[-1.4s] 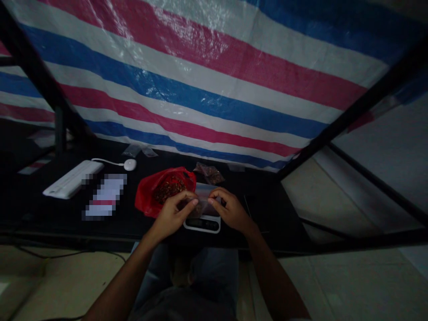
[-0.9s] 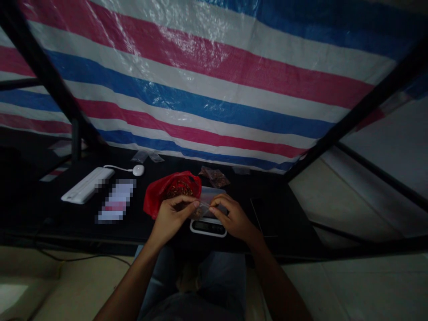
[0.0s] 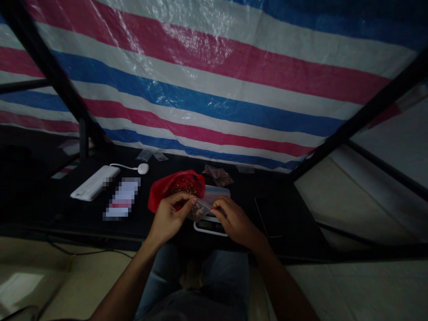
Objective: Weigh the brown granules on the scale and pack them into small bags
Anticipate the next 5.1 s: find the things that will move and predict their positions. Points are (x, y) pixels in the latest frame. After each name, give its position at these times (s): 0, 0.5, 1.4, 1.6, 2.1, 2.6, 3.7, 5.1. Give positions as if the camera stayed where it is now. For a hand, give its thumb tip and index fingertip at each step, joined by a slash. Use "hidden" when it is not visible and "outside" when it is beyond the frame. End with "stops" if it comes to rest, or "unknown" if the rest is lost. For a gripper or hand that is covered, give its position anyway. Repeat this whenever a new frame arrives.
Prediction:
small clear zip bag: (202, 210) (225, 172) (229, 176) stops
left hand: (199, 200)/(199, 204) (172, 178)/(168, 182) (175, 177)/(175, 178) (178, 180)/(175, 177) (174, 180)/(179, 177) (174, 179)/(176, 175) (169, 215)/(173, 214) (176, 195)/(182, 195)
right hand: (212, 209)/(213, 214) (225, 171)/(224, 172) (189, 187)/(189, 185) (198, 168)/(195, 170) (183, 189)/(177, 192) (178, 183)/(175, 184) (182, 197)/(178, 192) (221, 200)/(220, 205)

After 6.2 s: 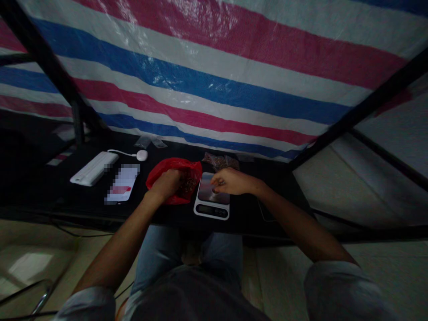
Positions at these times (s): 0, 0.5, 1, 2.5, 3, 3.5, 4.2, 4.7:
left hand: (180, 180)/(183, 184) (183, 193)/(184, 180) (177, 183)/(183, 181) (188, 181)/(192, 182) (212, 184)/(216, 187) (215, 189)/(221, 193) (219, 191)/(229, 187) (219, 191)/(234, 181)
right hand: (216, 191)/(210, 188) (198, 179)/(192, 181) (189, 179)/(185, 181) (218, 190)/(213, 194) (226, 183)/(222, 183) (222, 191)/(220, 190) (221, 192)/(218, 191) (226, 185)/(223, 185)

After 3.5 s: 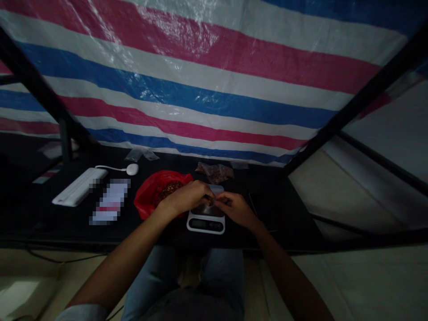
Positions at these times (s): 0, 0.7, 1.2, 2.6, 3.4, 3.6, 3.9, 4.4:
small clear zip bag: (239, 165) (239, 165) (239, 165) (239, 165) (237, 165) (239, 164) (240, 162) (211, 193)
left hand: (207, 202)/(214, 206) (212, 203)/(222, 198) (211, 204)/(227, 192) (208, 202)/(210, 202) (203, 202)/(204, 203) (199, 201)/(201, 203) (198, 197)/(200, 198) (215, 205)/(212, 168)
right hand: (216, 202)/(213, 202) (214, 204)/(212, 204) (219, 196)/(216, 196) (213, 197)/(211, 200) (240, 173)/(235, 161) unknown

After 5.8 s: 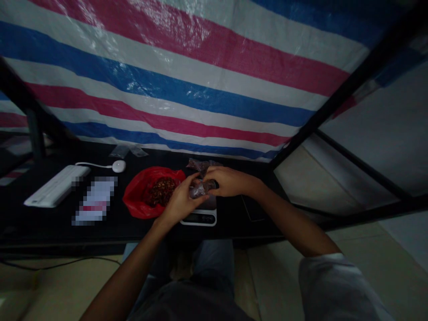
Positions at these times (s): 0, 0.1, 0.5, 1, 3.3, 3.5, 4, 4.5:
small clear zip bag: (202, 188) (202, 187) (202, 186) (201, 188) (230, 171) stops
left hand: (207, 195)/(201, 174) (207, 194)/(200, 174) (207, 195)/(201, 174) (199, 189)/(194, 171) (161, 197)/(169, 193) (161, 194)/(166, 196) (172, 190)/(177, 192) (198, 191)/(203, 192)
right hand: (209, 191)/(207, 191) (208, 191)/(206, 190) (206, 191)/(201, 187) (211, 192)/(206, 181) (173, 192)/(170, 193) (175, 189)/(171, 193) (199, 188)/(195, 190) (204, 189)/(200, 187)

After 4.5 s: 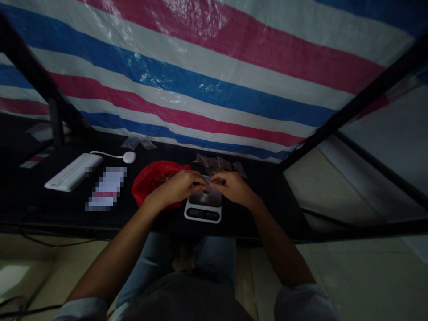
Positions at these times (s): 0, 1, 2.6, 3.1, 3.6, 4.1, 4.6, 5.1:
left hand: (205, 187)/(210, 189) (210, 184)/(217, 182) unknown
right hand: (211, 185)/(207, 184) (219, 183)/(216, 184) (170, 191)/(166, 187) (173, 187)/(170, 189) (202, 182)/(199, 185) (206, 190)/(201, 187) (206, 192)/(202, 192) (208, 189)/(204, 193)

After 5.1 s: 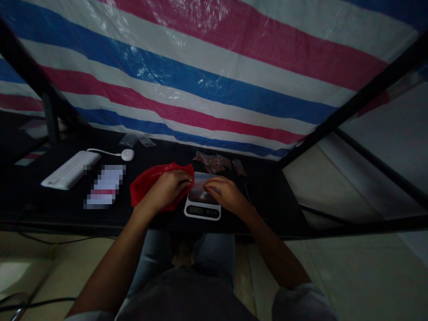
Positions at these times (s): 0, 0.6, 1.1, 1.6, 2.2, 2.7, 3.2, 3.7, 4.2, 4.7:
left hand: (190, 181)/(195, 183) (207, 188)/(213, 191) (206, 188)/(215, 186) (208, 188)/(215, 188) (208, 186)/(216, 186) (207, 185)/(213, 184) (207, 186)/(213, 183) (210, 184)/(211, 179) (186, 176)/(189, 173) (172, 184)/(179, 182)
right hand: (208, 187)/(204, 190) (216, 193)/(214, 194) (211, 187)/(209, 188) (213, 186)/(210, 186) (207, 194)/(211, 187) (210, 189)/(210, 187) (209, 191)/(209, 186) (210, 191)/(208, 186) (210, 189)/(207, 188) (191, 188)/(191, 192)

